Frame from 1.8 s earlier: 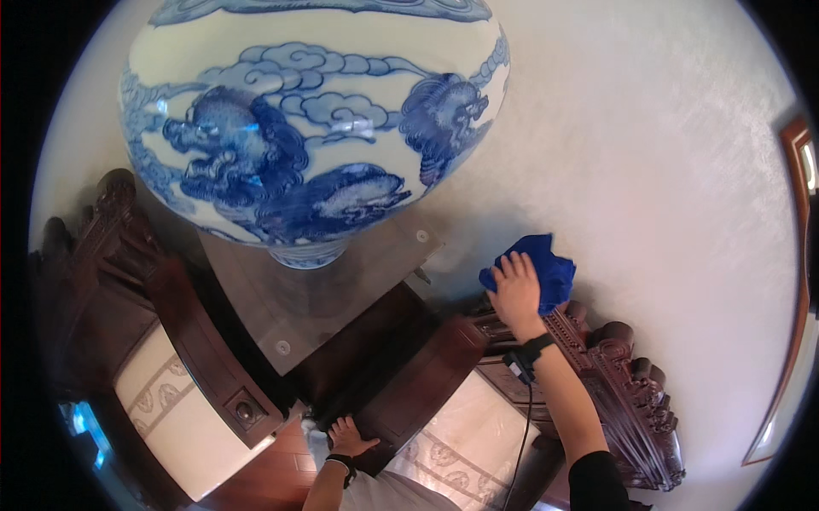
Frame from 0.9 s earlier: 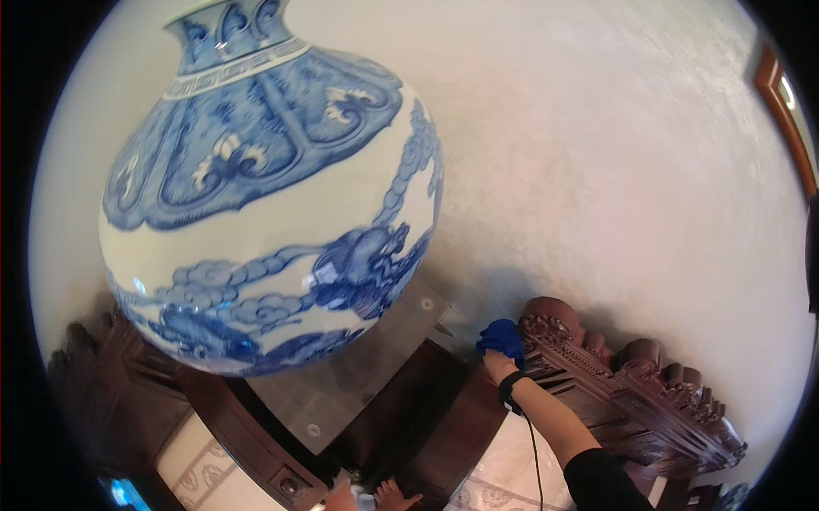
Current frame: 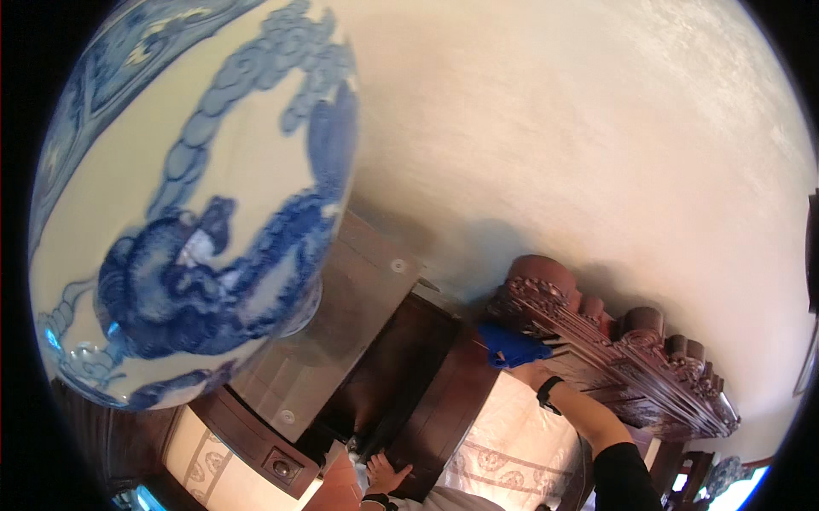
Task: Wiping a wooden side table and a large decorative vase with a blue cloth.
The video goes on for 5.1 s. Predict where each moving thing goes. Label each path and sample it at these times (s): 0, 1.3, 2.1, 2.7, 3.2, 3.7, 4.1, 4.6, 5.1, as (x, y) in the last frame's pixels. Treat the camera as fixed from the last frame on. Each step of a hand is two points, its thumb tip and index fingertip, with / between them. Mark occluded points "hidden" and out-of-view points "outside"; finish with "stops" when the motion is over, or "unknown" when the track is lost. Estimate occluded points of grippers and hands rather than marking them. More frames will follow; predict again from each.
blue cloth: (512, 345) (483, 353) (476, 371) (482, 349) (492, 354) (456, 401) (412, 456) (439, 406) (433, 466)
left hand: (412, 466)/(379, 450) (401, 471)/(368, 458) (398, 468)/(371, 454) (343, 473)/(339, 470) (318, 493)/(316, 492) (305, 492)/(300, 490) (301, 487)/(292, 481) outside outside/(301, 509)
right hand: (504, 350)/(490, 332) (471, 364)/(468, 342) (460, 392)/(462, 367) (456, 355)/(461, 336) (490, 352)/(503, 346) (446, 418)/(455, 398) (395, 483)/(392, 460) (420, 423)/(422, 403) (423, 488)/(430, 470)

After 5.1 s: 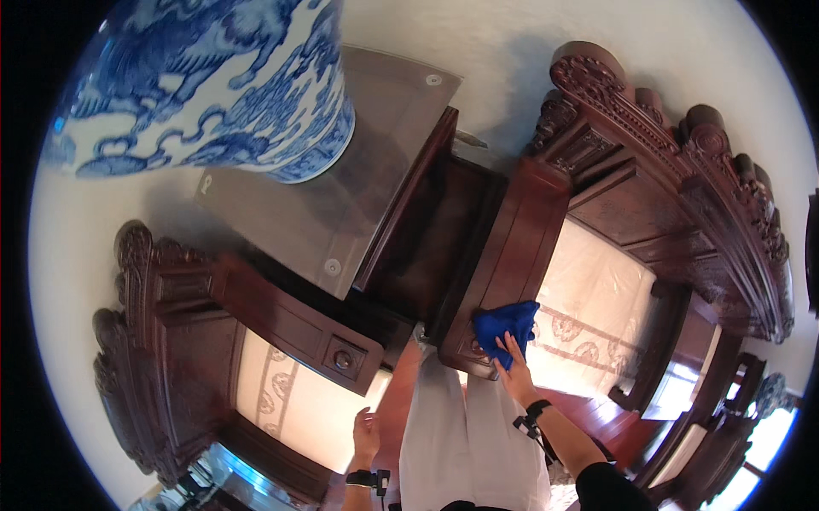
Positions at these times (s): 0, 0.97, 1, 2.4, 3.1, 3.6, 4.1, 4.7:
blue cloth: (507, 328) (478, 297) (480, 293) (525, 243) (545, 209) (544, 214) (529, 229) (541, 225)
left hand: (375, 415)/(368, 406) (358, 380)/(352, 369) (359, 381)/(354, 370) (387, 405)/(381, 398) (378, 420)/(371, 411) (368, 421)/(368, 417) (371, 419)/(371, 412) (363, 424)/(366, 419)
right hand: (497, 357)/(504, 332) (465, 319)/(468, 293) (468, 315)/(472, 289) (555, 227)/(563, 222) (555, 197)/(567, 187) (547, 205)/(569, 192) (527, 226)/(546, 202) (538, 216)/(567, 196)

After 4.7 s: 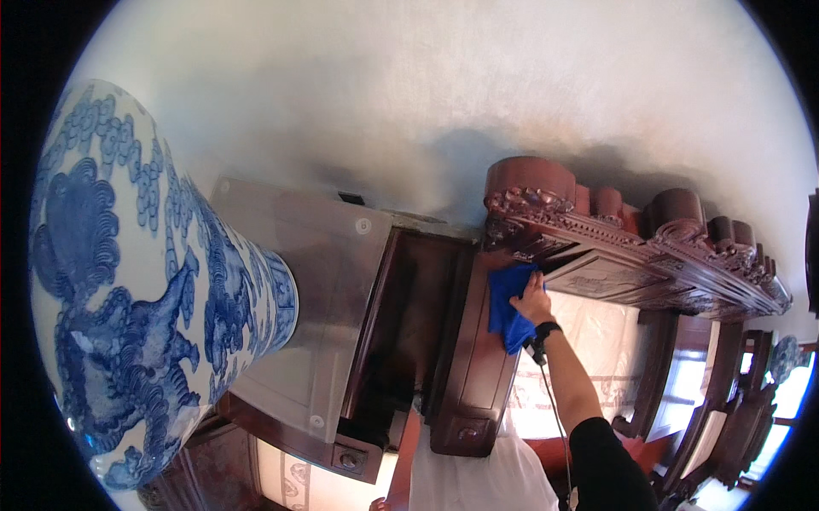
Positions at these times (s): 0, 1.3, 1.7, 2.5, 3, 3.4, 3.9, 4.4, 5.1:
blue cloth: (514, 304) (500, 340) (505, 325) (487, 374) (497, 415) (487, 434) (457, 429) (536, 440) (631, 506)
left hand: (382, 504)/(383, 498) (376, 494)/(377, 489) (386, 500)/(384, 495) (381, 508)/(378, 503) outside outside (276, 508)/(275, 497) (304, 465)/(307, 453) outside/(591, 507)
right hand: (510, 297)/(537, 268) (500, 344)/(513, 306) (479, 343)/(481, 317) (478, 399)/(462, 385) (496, 418)/(493, 400) (484, 446)/(477, 433) (441, 435)/(437, 426) (552, 443)/(559, 437) (635, 503)/(642, 492)

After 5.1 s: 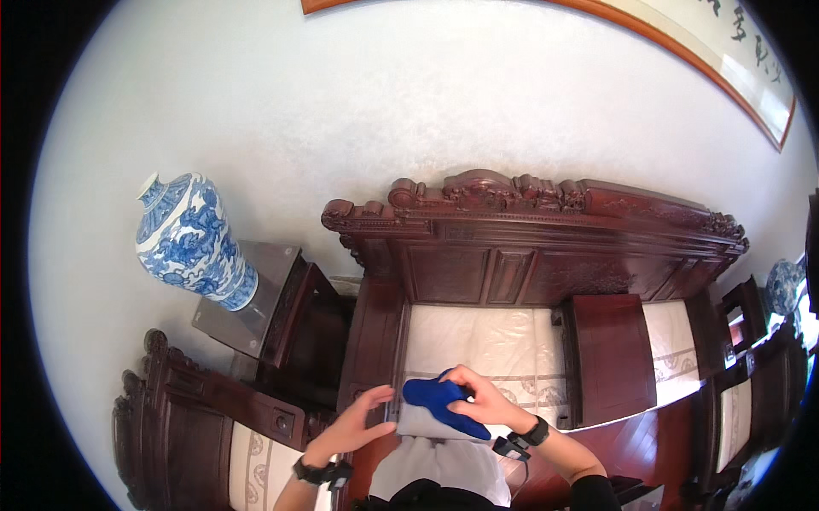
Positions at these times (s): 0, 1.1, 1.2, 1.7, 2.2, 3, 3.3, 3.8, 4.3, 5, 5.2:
blue cloth: (442, 402) (402, 370) (421, 369) (454, 325) (417, 337) (411, 356) (414, 385) (397, 448) (418, 378) (396, 346) (392, 336)
left hand: (392, 422)/(387, 387) (379, 383)/(378, 373) (370, 386)/(367, 375) (335, 457)/(335, 458) (340, 484)/(340, 485) (326, 473)/(329, 476) (326, 476)/(326, 476) (317, 474)/(319, 474) (338, 424)/(337, 422) (374, 348)/(371, 342) (366, 339)/(363, 332)
right hand: (450, 403)/(444, 382) (414, 372)/(416, 364) (433, 366)/(436, 361) (453, 325)/(459, 323) (412, 343)/(418, 337) (409, 358)/(414, 352) (407, 393)/(413, 384) (400, 435)/(399, 438) (427, 368)/(420, 371) (412, 339)/(416, 324) (412, 340)/(420, 319)

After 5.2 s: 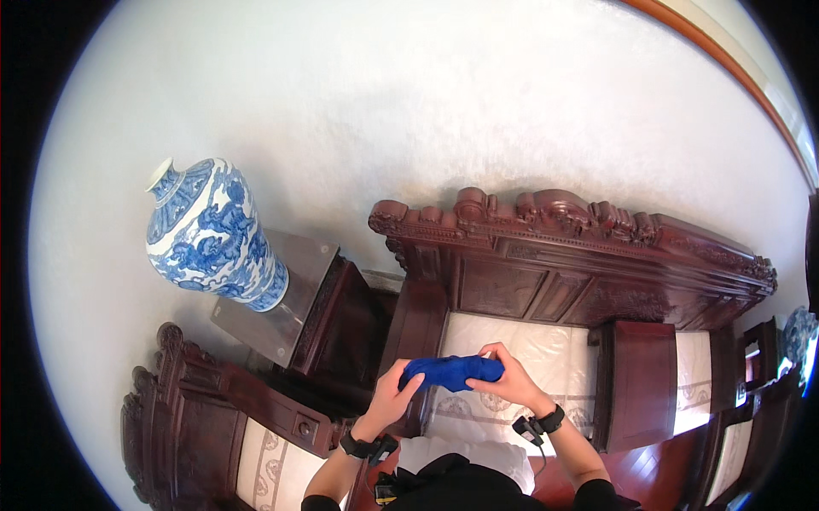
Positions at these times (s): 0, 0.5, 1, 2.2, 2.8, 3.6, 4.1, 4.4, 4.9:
blue cloth: (450, 372) (394, 377) (447, 403) (545, 278) (526, 224) (510, 239) (526, 254) (591, 229) (593, 233)
left hand: (421, 374)/(418, 364) (429, 395)/(431, 382) (419, 400)/(417, 388) (366, 418)/(357, 403) (343, 405)/(336, 394) (339, 396)/(336, 386) (337, 392)/(333, 383) (340, 380)/(337, 372) (343, 384)/(340, 377)
right hand: (472, 378)/(482, 354) (464, 385)/(460, 361) (470, 386)/(465, 380) (587, 245)/(574, 229) (520, 180)/(525, 165) (511, 225)/(507, 193) (551, 228)/(553, 215) (630, 198)/(632, 185) (583, 200)/(586, 192)

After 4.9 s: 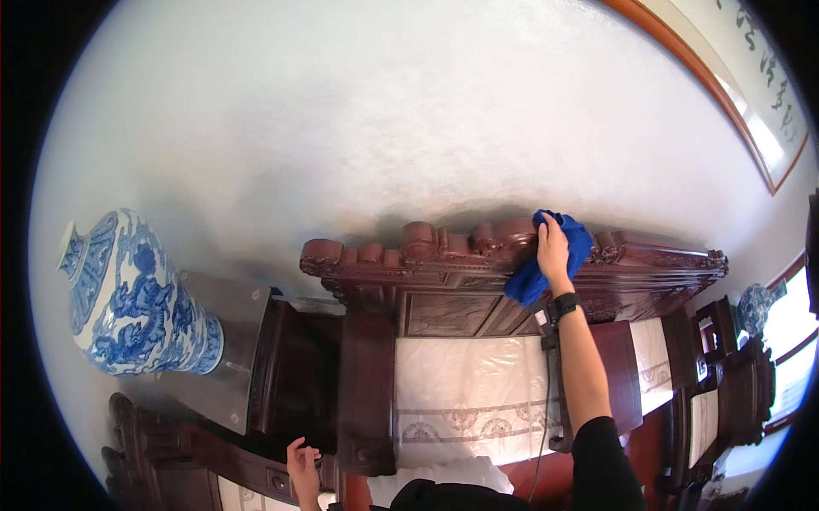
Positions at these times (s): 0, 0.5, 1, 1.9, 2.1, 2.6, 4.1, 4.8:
blue cloth: (553, 257) (505, 252) (496, 255) (449, 264) (446, 263) (460, 266) (438, 279) (468, 262)
right hand: (542, 222)/(544, 212) (479, 233)/(476, 220) (477, 233)/(476, 217) (444, 230)/(445, 218) (447, 244)/(446, 233) (496, 229)/(493, 219) (447, 242)/(442, 225) (467, 205)/(469, 191)

